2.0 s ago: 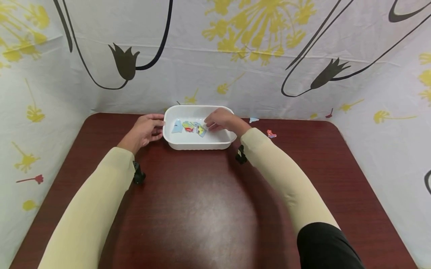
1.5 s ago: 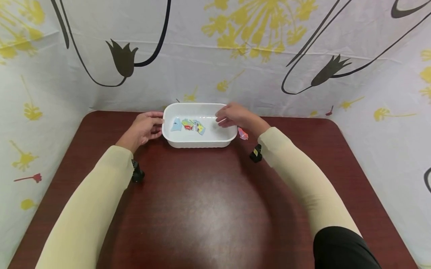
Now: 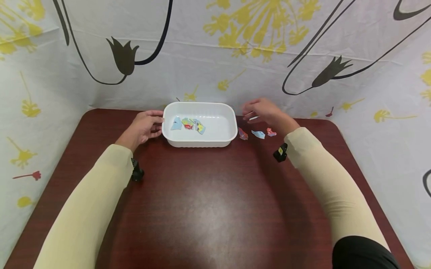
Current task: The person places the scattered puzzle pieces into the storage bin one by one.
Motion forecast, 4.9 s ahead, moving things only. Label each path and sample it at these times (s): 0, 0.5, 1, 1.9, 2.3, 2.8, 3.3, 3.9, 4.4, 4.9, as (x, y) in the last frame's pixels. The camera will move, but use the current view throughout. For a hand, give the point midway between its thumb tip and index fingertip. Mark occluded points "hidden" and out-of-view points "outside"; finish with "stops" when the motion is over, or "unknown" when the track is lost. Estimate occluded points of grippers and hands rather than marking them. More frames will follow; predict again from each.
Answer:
red-orange puzzle piece: (271, 132) (271, 132) (271, 132) (271, 132) (271, 132) (269, 131) (270, 130) (267, 130) (264, 128) (266, 121)
right hand: (247, 109) (261, 106) (268, 113) (276, 126) (276, 133) (274, 135) (275, 135) (274, 133) (272, 129) (274, 120)

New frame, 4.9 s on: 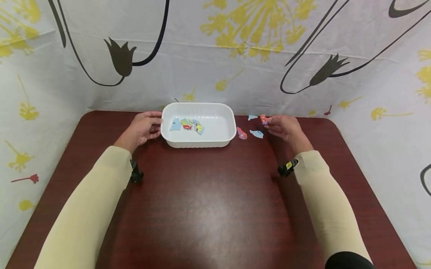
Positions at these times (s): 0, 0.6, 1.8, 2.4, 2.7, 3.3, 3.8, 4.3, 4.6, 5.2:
red-orange puzzle piece: (265, 120) (259, 114) (229, 110) (215, 113) (210, 114) (206, 118) (203, 120) stops
right hand: (273, 119) (267, 111) (236, 107) (221, 110) (218, 111) (214, 117) (211, 120) (212, 119) (213, 118) (225, 111)

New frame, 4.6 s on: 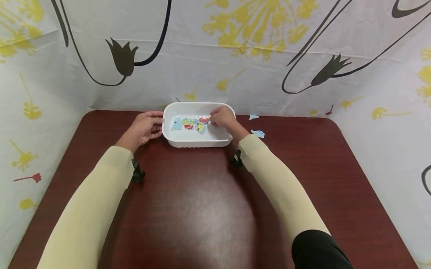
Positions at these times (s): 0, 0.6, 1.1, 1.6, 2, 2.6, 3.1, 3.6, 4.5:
light blue leaf-shaped puzzle piece: (259, 134) (259, 134) (259, 134) (259, 134) (259, 134) (259, 133) (259, 133) (260, 129) (239, 113)
right hand: (214, 118) (226, 111) (245, 114) (263, 124) (267, 132) (264, 136) (265, 136) (267, 129) (246, 109)

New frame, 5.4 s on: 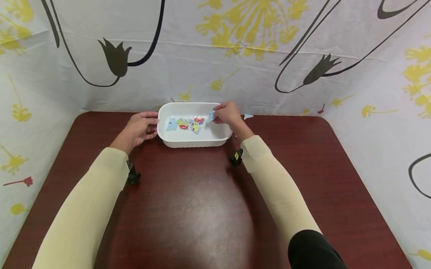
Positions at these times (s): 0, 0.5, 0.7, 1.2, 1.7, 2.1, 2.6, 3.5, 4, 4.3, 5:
light blue leaf-shaped puzzle piece: (211, 117) (207, 121) (207, 123) stops
right hand: (217, 112) (214, 118) (215, 120) (217, 122) (218, 120) (221, 111) (231, 109) (241, 121) (239, 129) (239, 131) (243, 125)

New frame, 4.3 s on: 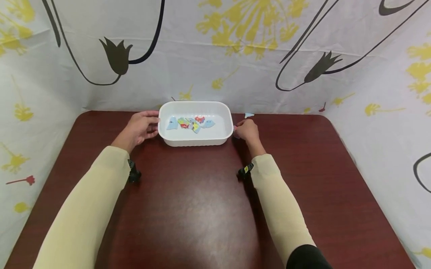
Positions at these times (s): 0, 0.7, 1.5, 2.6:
pink and purple puzzle piece: (236, 130) (242, 127) (239, 127) (214, 120)
right hand: (240, 129) (244, 124) (246, 120) (219, 119)

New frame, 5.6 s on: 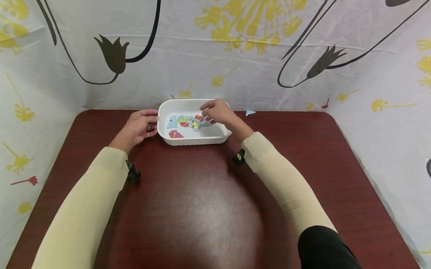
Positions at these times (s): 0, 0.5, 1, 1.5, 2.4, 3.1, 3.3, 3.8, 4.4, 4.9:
small light blue triangular puzzle piece: (250, 113) (250, 113) (250, 113) (250, 113) (248, 112) (248, 115) (247, 117) (244, 118) (245, 110) (237, 107)
right hand: (205, 111) (227, 100) (245, 102) (252, 106) (253, 113) (257, 117) (256, 117) (252, 121) (248, 110) (242, 105)

